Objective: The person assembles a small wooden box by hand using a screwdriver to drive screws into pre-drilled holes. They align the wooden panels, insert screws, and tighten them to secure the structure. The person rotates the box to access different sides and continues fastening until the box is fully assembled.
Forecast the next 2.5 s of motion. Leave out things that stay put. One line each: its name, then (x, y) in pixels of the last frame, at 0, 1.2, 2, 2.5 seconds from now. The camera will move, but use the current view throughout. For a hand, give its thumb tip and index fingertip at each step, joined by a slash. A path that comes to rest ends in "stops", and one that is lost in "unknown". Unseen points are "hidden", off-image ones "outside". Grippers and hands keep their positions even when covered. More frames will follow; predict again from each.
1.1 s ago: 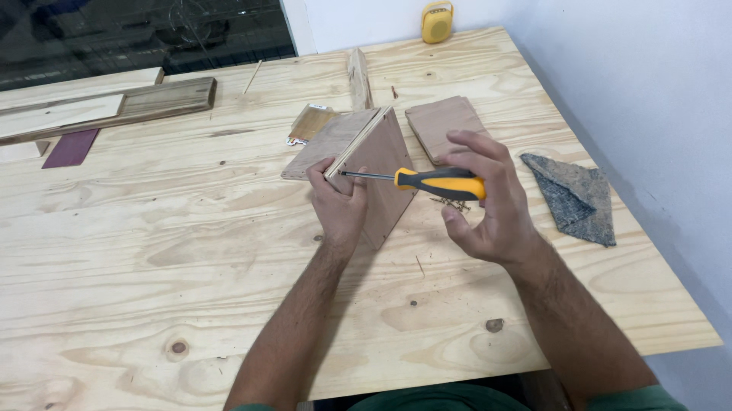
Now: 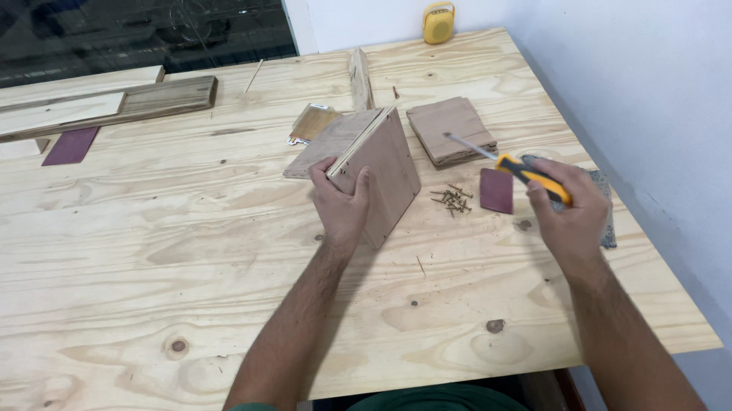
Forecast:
yellow and black screwdriver: (517, 170) (520, 193) (520, 193) hidden
partly assembled plywood box: (366, 162) (361, 154) (364, 160) (366, 137)
left hand: (364, 171)/(333, 160) (369, 179)/(340, 164) (374, 171)/(341, 158) (382, 194)/(368, 174)
right hand: (532, 182)/(536, 164) (351, 181)/(360, 178) (416, 170)/(419, 172) (443, 112)/(436, 120)

